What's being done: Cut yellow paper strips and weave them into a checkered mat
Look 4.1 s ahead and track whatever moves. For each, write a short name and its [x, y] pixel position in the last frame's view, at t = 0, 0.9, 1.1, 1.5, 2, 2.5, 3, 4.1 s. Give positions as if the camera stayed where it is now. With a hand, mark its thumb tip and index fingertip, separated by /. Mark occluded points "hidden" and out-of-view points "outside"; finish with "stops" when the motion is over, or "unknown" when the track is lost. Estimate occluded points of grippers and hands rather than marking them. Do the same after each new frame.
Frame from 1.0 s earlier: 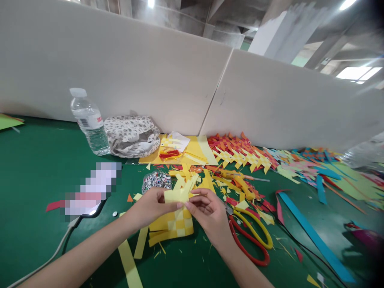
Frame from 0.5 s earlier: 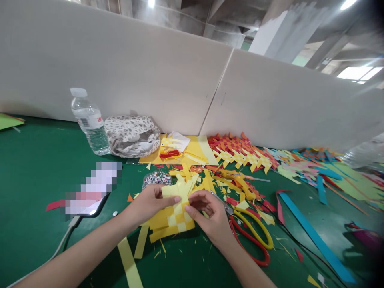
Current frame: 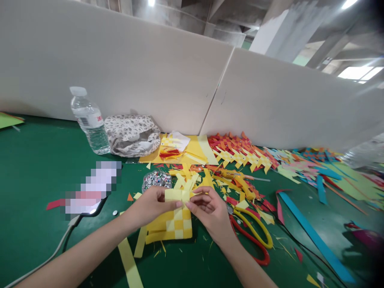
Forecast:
yellow checkered woven paper mat: [173, 216] [173, 217] [173, 215] [173, 214] [176, 215] [184, 212] [184, 214] [179, 216]
left hand: [183, 203]/[165, 207] [184, 203]/[164, 207] [182, 200]/[164, 205] [183, 197]/[176, 203] [183, 203]/[174, 211] [182, 212]/[180, 197] [183, 213]/[180, 207] [183, 217]/[171, 220]
right hand: [187, 204]/[195, 194] [186, 203]/[193, 195] [189, 203]/[193, 198] [186, 208]/[184, 208] [181, 212]/[189, 195] [186, 205]/[194, 188] stops

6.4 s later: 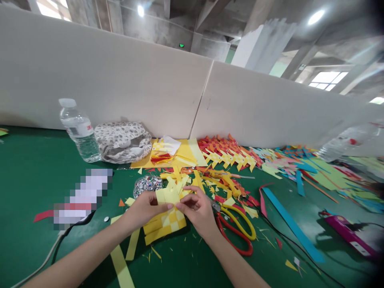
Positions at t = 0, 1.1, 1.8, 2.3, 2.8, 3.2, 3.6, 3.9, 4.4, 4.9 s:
yellow checkered woven paper mat: [167, 214] [166, 218] [166, 214] [171, 211] [173, 208] [173, 214] [172, 213] [169, 218] [175, 198] [170, 204]
left hand: [173, 206]/[171, 209] [174, 207]/[174, 209] [175, 202]/[171, 208] [172, 210]/[170, 204] [171, 207]/[167, 207] [172, 213]/[169, 213] [172, 213]/[171, 211] [170, 206]/[169, 207] [173, 201]/[169, 184] [172, 204]/[176, 201]
right hand: [178, 204]/[183, 190] [176, 202]/[183, 189] [179, 201]/[184, 190] [178, 202]/[185, 188] [177, 202]/[185, 186] [175, 204]/[183, 185] [175, 204]/[184, 185] [172, 213]/[179, 188] [185, 194]/[196, 183] [177, 199]/[188, 186]

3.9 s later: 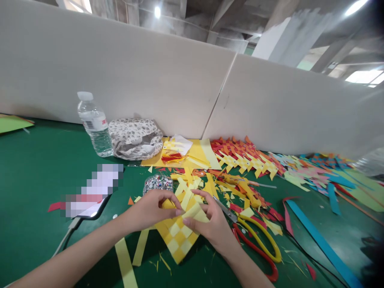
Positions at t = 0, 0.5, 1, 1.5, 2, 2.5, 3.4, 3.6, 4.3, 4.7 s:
yellow checkered woven paper mat: [181, 226] [188, 204] [183, 209] [185, 220] [183, 215] [181, 212] [181, 210] [180, 209] [178, 204] [178, 204]
left hand: [182, 212]/[181, 213] [186, 207]/[182, 187] [186, 210]/[189, 207] [187, 218]/[180, 226] [186, 214]/[187, 218] [186, 208]/[187, 207] [184, 206]/[185, 201] [184, 204]/[184, 198] [184, 202]/[181, 195] [183, 201]/[180, 192]
right hand: [185, 221]/[193, 193] [201, 200]/[212, 189] [191, 205]/[203, 191] [188, 209]/[197, 193] [190, 208]/[198, 191] [189, 208]/[197, 192] [192, 205]/[201, 190] [191, 206]/[200, 190] [202, 198]/[211, 189] [194, 202]/[201, 195]

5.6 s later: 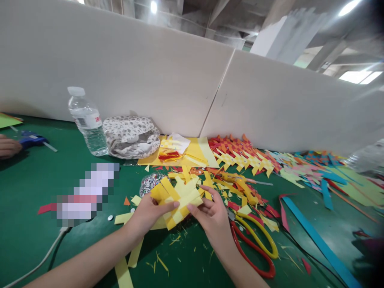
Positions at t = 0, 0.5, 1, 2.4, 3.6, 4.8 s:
yellow checkered woven paper mat: [176, 204] [177, 206] [179, 213] [180, 217] [178, 209] [175, 201]
left hand: [182, 203]/[179, 194] [182, 204]/[179, 195] [182, 205]/[183, 197] [183, 211]/[181, 205] [178, 200]/[174, 198] [176, 197]/[173, 193]
right hand: [191, 204]/[202, 188] [188, 206]/[200, 187] [188, 209]/[200, 186] [190, 207]/[201, 185] [193, 202]/[202, 185] [189, 207]/[195, 195]

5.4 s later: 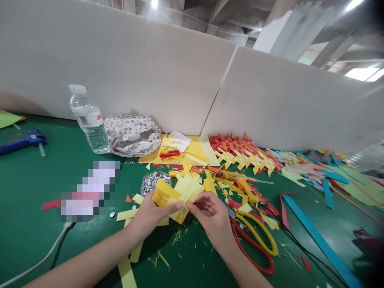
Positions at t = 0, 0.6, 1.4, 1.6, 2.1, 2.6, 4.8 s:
yellow checkered woven paper mat: [178, 201] [179, 204] [182, 213] [182, 217] [182, 219] [184, 213] [186, 214]
left hand: [183, 202]/[179, 194] [181, 203]/[176, 196] [185, 211]/[179, 202] [186, 209]/[185, 204] [185, 208]/[183, 206] [186, 208]/[184, 199] unknown
right hand: [189, 207]/[196, 203] [191, 204]/[202, 200] [195, 205]/[198, 188] [191, 208]/[195, 192] [189, 211]/[193, 194] [189, 211]/[192, 195] [193, 205]/[200, 191]

